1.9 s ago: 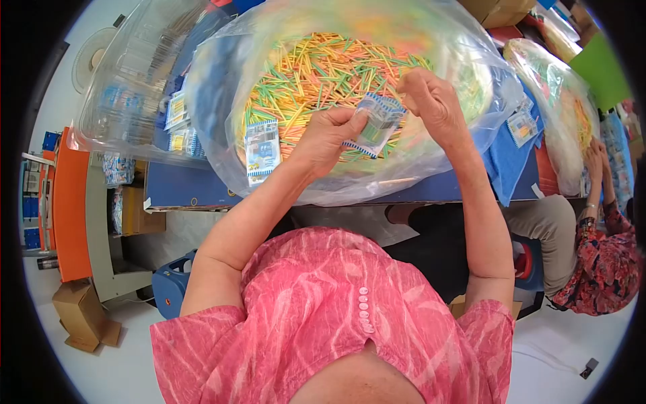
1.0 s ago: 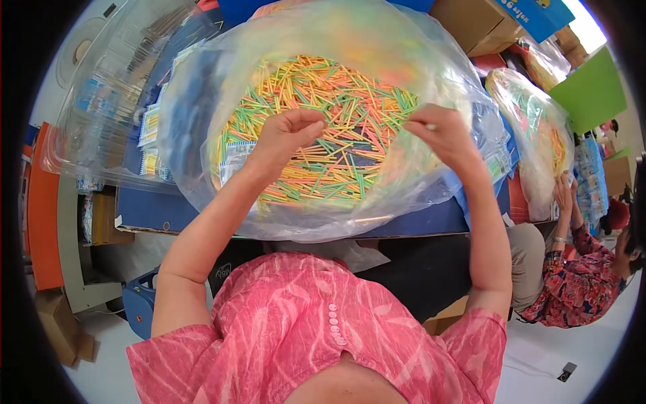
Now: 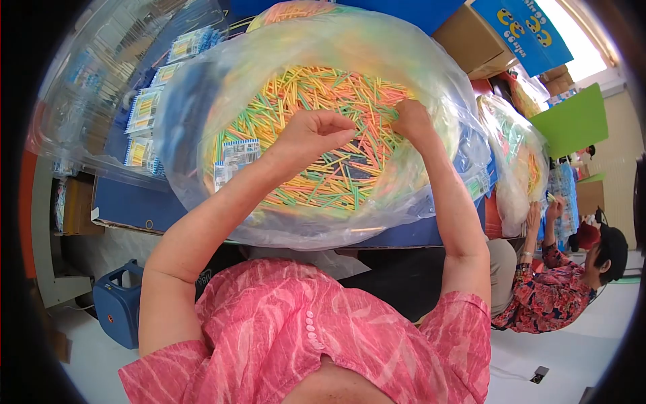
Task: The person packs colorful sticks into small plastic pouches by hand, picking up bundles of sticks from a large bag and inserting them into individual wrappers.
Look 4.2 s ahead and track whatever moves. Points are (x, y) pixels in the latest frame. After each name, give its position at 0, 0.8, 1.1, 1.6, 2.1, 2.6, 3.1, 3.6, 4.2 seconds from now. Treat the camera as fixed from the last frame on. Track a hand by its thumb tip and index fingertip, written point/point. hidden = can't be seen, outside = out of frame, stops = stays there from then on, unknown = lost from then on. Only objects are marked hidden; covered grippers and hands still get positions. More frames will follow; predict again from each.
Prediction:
small blue-edged plastic pouch: (241, 158) (241, 158) (241, 158) (241, 158) (241, 158) (244, 171) (318, 198) (353, 169) (361, 192)
bundle of green and yellow sticks: hidden (371, 154) (370, 170) (363, 171) (360, 180) (365, 180) (348, 215) (368, 199) (405, 189)
left hand: (351, 137)/(354, 129) (372, 175)/(376, 171) (377, 169)/(377, 171) (381, 169)/(382, 163) (365, 194)/(361, 167) (241, 164)/(224, 150) (322, 186)/(323, 175) (346, 165)/(350, 163) (355, 194)/(355, 188)
right hand: (392, 119)/(401, 113) (371, 157)/(379, 139) (363, 186)/(367, 139) (361, 194)/(369, 147) (364, 152)/(370, 161) (359, 160)/(370, 169) (333, 197)/(345, 199) (362, 172)/(376, 183) (400, 156)/(406, 173)

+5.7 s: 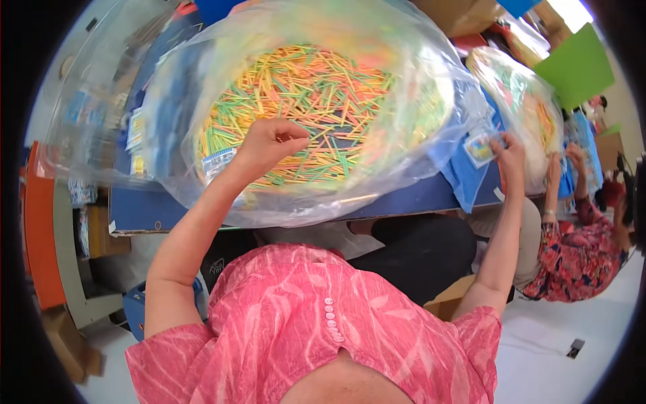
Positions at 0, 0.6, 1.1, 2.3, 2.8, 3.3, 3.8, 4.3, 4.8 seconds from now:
small blue-edged plastic pouch: (219, 166) (219, 166) (219, 166) (219, 166) (219, 166) (219, 166) (222, 175) (226, 154) (311, 132)
bundle of mostly green sticks: hidden hidden hidden (319, 107) (328, 124) (334, 142) (342, 148) (337, 151) (344, 148)
large clear plastic bag of sticks: (308, 111) (311, 99) (304, 95) (304, 109) stops
left hand: (304, 142)/(305, 137) outside outside (332, 129)/(324, 127) (347, 117)/(351, 119) (353, 159)/(349, 134) (218, 181)/(199, 174) (218, 149)/(214, 143) (304, 128)/(310, 130)
right hand: (494, 141)/(495, 137) (411, 24)/(425, 4) (385, 30)/(380, 22) (315, 121)/(316, 99) (322, 155)/(327, 88) (317, 133)/(327, 127) (329, 127)/(342, 132) (316, 131)/(331, 133) (329, 126)/(340, 132)

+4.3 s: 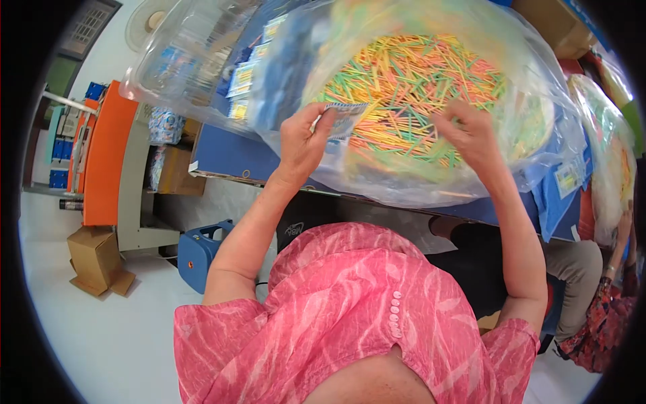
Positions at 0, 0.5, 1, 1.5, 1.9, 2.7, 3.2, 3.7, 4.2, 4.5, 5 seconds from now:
small blue-edged plastic pouch: (342, 119) (432, 118) (431, 133) (434, 146) (447, 145) (570, 180) stops
bundle of mostly green sticks: (451, 144) (457, 143) (479, 136) (472, 143) (454, 139) hidden hidden hidden hidden hidden hidden
bundle of orange sticks: hidden hidden hidden hidden hidden hidden hidden (482, 86) (467, 74) (451, 83) (432, 88)
left hand: (333, 113)/(329, 107) (424, 113)/(428, 117) (425, 133)/(426, 129) (431, 148)/(432, 145) (440, 141)/(441, 145) (423, 120)/(424, 118) (419, 108)/(422, 107) (412, 105)/(415, 104) (482, 96)/(479, 89) (463, 98)/(460, 102) (448, 94)/(447, 108)
right hand: (435, 119)/(447, 126) (448, 118)/(457, 127) (470, 92)/(470, 110) (462, 99)/(466, 120) (457, 109)/(467, 110) (587, 167)/(591, 161) (477, 93)/(476, 88) (478, 85)/(479, 83) (463, 70)/(462, 76) (449, 81)/(450, 84) (468, 96)/(476, 93)

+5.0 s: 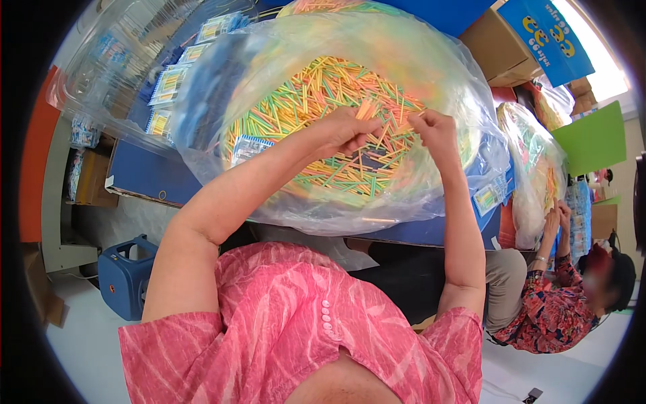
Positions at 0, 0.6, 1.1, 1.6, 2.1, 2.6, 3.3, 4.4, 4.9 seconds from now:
small blue-edged plastic pouch: (250, 153) (250, 153) (250, 153) (253, 158) (283, 142) (346, 163) (376, 168) (488, 198) (488, 198)
bundle of orange sticks: (364, 115) (364, 138) (370, 161) (364, 163) (363, 165) (380, 166) (370, 174) (487, 200) (487, 200)
left hand: (380, 123)/(376, 136) (386, 150)/(388, 157) (308, 173)/(290, 148) (244, 164)/(230, 157) (267, 142)/(267, 140) (339, 164)/(337, 161) (363, 160)/(365, 160) (319, 171)/(320, 160) (309, 231)/(317, 216)
right hand: (399, 125)/(406, 121) (361, 170)/(372, 117) (368, 141)/(376, 155) (364, 143)/(377, 155) (361, 142)/(373, 156) (379, 135)/(390, 154) (419, 169)/(423, 158) (362, 143)/(370, 137) (327, 161)/(328, 151)

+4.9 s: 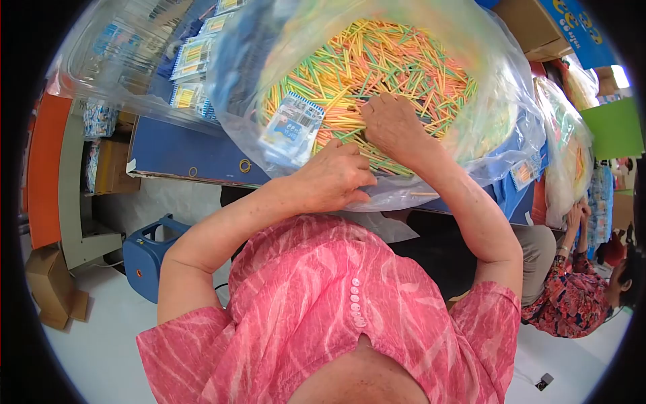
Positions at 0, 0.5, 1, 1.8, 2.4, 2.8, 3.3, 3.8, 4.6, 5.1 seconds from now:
bundle of mixed-color sticks: hidden hidden (437, 107) (432, 130) (434, 126) (435, 131) (448, 128) (445, 117) (431, 132) (438, 128)
left hand: (361, 203)/(369, 187) (364, 191)/(372, 175) (355, 167)/(362, 151) (388, 82)/(432, 97) (457, 88)/(456, 81) (458, 112)/(455, 111) (438, 121)/(437, 109) (449, 123)/(449, 117) (442, 143)/(431, 147) (436, 138)/(435, 135)
right hand: (375, 129)/(376, 118) (421, 107)/(421, 104) (431, 85)/(421, 92) (454, 98)/(440, 113) (460, 108)/(422, 134) (414, 136)/(409, 143) (482, 104)/(457, 115) (456, 97)/(439, 80) (432, 114)/(437, 115) (443, 117)/(453, 116)

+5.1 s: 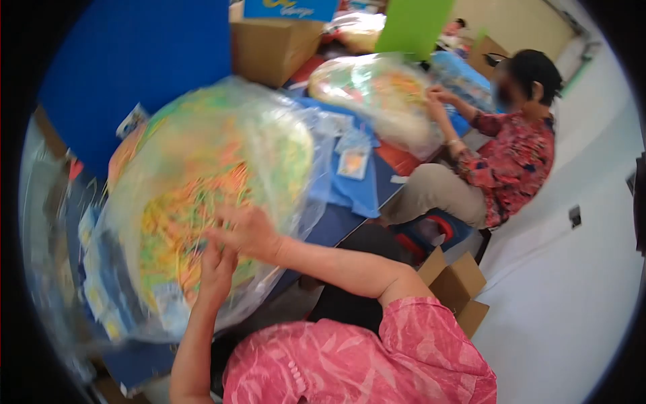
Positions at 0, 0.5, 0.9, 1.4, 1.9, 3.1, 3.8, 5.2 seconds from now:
small blue-edged plastic pouch: (172, 305) (172, 305) (172, 302) (155, 289) (222, 257) (237, 248) (236, 246) (361, 166)
bundle of mixed-color sticks: (222, 237) (247, 206) (234, 231) (236, 237) (242, 240) (240, 252) (239, 252) (360, 170)
left hand: (231, 242)/(233, 237) (229, 253)/(226, 246) (171, 307)/(158, 307) (152, 292)/(149, 296) (217, 260)/(219, 259) (229, 246)/(237, 247) (227, 244)/(238, 243) (246, 253)/(246, 249)
right hand: (210, 234)/(220, 221) (231, 203)/(239, 204) (219, 223)/(230, 222) (216, 230)/(227, 227) (218, 225)/(225, 228) (218, 193)/(224, 193) (221, 208)/(223, 208) (367, 157)/(366, 154)

